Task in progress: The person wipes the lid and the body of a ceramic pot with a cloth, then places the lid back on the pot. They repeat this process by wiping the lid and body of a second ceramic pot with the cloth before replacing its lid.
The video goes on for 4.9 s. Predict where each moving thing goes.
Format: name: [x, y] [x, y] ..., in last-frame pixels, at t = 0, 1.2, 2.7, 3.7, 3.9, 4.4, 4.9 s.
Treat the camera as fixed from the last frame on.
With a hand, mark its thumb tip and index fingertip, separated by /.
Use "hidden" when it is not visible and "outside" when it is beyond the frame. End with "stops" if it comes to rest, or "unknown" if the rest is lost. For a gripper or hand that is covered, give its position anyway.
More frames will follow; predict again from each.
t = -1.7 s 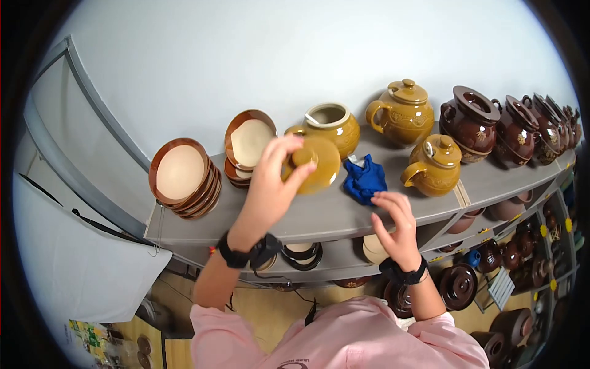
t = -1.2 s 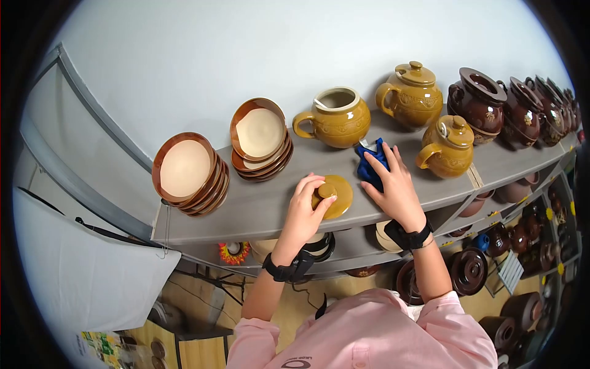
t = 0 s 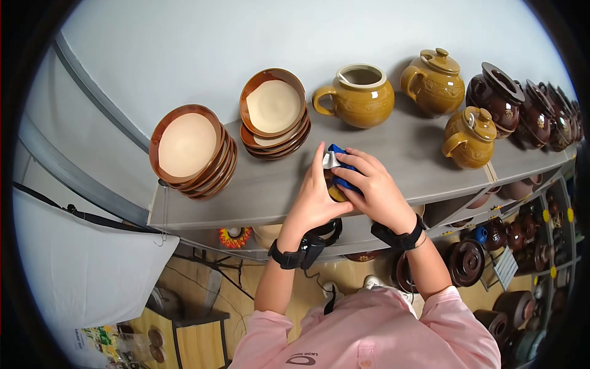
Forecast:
mustard ceramic lid: [337, 186] hidden [323, 162] [317, 164] [321, 168] [324, 175] [325, 174]
blue cloth: [341, 166] [384, 174] [348, 161] [324, 194] [336, 188] [333, 152] [338, 153]
right hand: [344, 190]/[337, 174] [387, 184]/[391, 145] [340, 166]/[345, 143] [336, 215]/[324, 197] [345, 207]/[337, 188] [340, 170]/[335, 146] [344, 174]/[338, 150]

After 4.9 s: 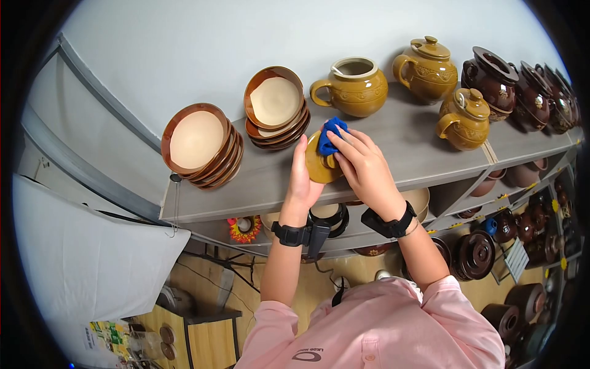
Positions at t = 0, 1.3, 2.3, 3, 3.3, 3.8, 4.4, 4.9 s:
mustard ceramic lid: [324, 159] [317, 153] [321, 153] [331, 161] [349, 164] [346, 167] [349, 169] [342, 171]
blue cloth: [332, 137] [323, 169] [322, 169] [352, 166] [372, 172] [376, 173] [382, 184] [370, 184]
left hand: [299, 135]/[328, 126] [292, 136]/[323, 126] [294, 135]/[325, 125] [332, 156]/[329, 127] [369, 189]/[336, 128] [366, 188]/[332, 136] [363, 185]/[326, 134] [341, 180]/[343, 145]
right hand: [339, 156]/[332, 134] [337, 192]/[319, 177] [331, 193]/[321, 179] [342, 163]/[347, 145] [361, 160]/[356, 144] [374, 173]/[366, 150] [383, 193]/[377, 169] [360, 190]/[364, 160]

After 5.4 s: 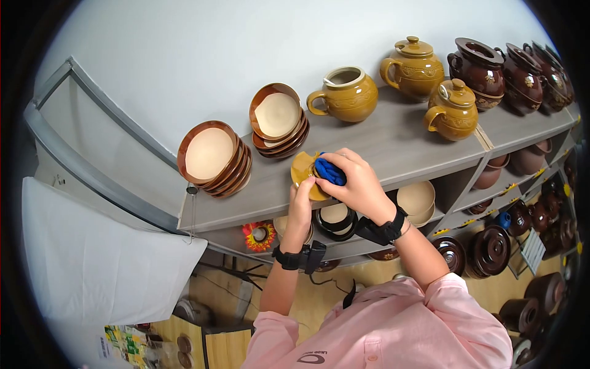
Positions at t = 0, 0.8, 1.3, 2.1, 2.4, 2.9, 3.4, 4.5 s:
mustard ceramic lid: [311, 174] [289, 186] [282, 186] stops
blue cloth: [329, 171] [287, 175] [277, 175] [392, 144] [401, 143] stops
mustard ceramic pot with white spoon: [349, 94] [349, 94] [349, 94] [349, 94] [349, 94] [350, 94] [352, 95] [344, 130]
left hand: [308, 176]/[316, 167] [301, 200]/[274, 171] [293, 197]/[265, 171] [293, 193]/[270, 169] [322, 147]/[307, 122] [324, 90]/[318, 89] [331, 91]/[329, 100] [319, 138]/[305, 129]
right hand: [322, 180]/[325, 157] [292, 183]/[294, 170] [282, 182]/[284, 171] [387, 143]/[391, 127] [395, 143]/[397, 127] stops

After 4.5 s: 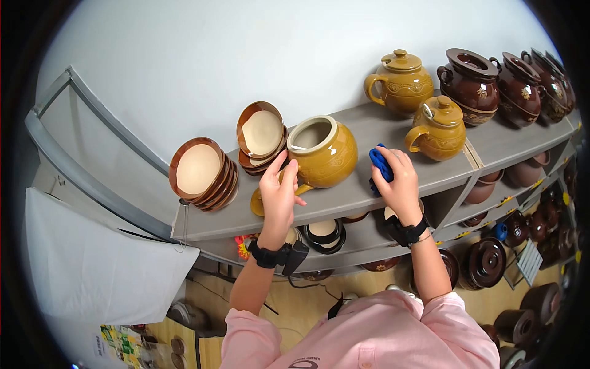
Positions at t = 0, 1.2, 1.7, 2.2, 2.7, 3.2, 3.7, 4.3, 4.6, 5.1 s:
blue cloth: [381, 166] [346, 181] [280, 168] [278, 180] [310, 202] [302, 200] [314, 185] [342, 168] [362, 162] [325, 177]
left hand: [295, 162]/[285, 151] [279, 191]/[293, 180] [278, 195]/[285, 178] [270, 195]/[278, 176] [268, 191]/[286, 177] [279, 191]/[289, 177] [291, 192]/[288, 164] [294, 190]/[290, 165] [288, 191]/[302, 186] [282, 192]/[296, 166]
right hand: [376, 167]/[380, 149] [350, 196]/[347, 171] [280, 196]/[273, 173] [292, 209]/[271, 194] [316, 223]/[302, 209] [315, 219]/[298, 201] [319, 202]/[305, 190] [342, 182]/[338, 160] [370, 147]/[361, 140] [316, 202]/[309, 175]

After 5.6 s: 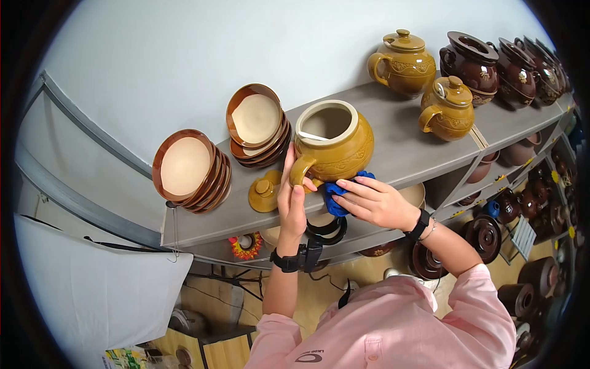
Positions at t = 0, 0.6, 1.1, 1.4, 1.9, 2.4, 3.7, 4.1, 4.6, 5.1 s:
blue cloth: [345, 194] [360, 187] [389, 152] [344, 163] [375, 136] [363, 142] [376, 142] [359, 151] [374, 136] [337, 164]
left hand: [294, 183]/[313, 171] [292, 184]/[308, 161] [288, 181]/[306, 184] [292, 179]/[303, 164] [293, 177]/[304, 189] [289, 178]/[302, 192] [276, 155]/[282, 146] [290, 150]/[291, 145] stops
right hand: [355, 205]/[340, 197] [357, 209]/[352, 189] [383, 167]/[389, 140] [341, 185]/[336, 156] [379, 116]/[359, 118] [351, 167]/[354, 128] [379, 133]/[366, 118] [351, 180]/[345, 146] [377, 128]/[365, 117] [328, 189]/[317, 163]

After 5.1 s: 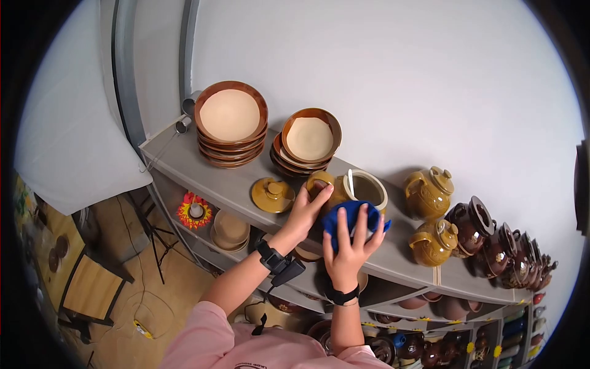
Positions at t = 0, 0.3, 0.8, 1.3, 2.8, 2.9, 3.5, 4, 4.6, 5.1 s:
blue cloth: [353, 222] [378, 222] [381, 228] [384, 232] [386, 230] [388, 229] [388, 229] [386, 230] [384, 230] [380, 231]
left hand: [329, 186]/[324, 184] [329, 187]/[324, 185] [322, 189]/[315, 186] [323, 194]/[319, 189] [361, 237]/[340, 182] [362, 238]/[341, 181] [360, 237]/[340, 181] [353, 231]/[339, 181] [356, 229]/[337, 177] [350, 221]/[338, 178]
right hand: [330, 232]/[343, 211] [360, 230]/[380, 209] [394, 220]/[383, 208] [395, 224]/[391, 212] [372, 235]/[385, 217] [374, 234]/[389, 215] [400, 220]/[390, 210] [397, 221]/[393, 208] [387, 227]/[391, 210] [382, 228]/[389, 213]

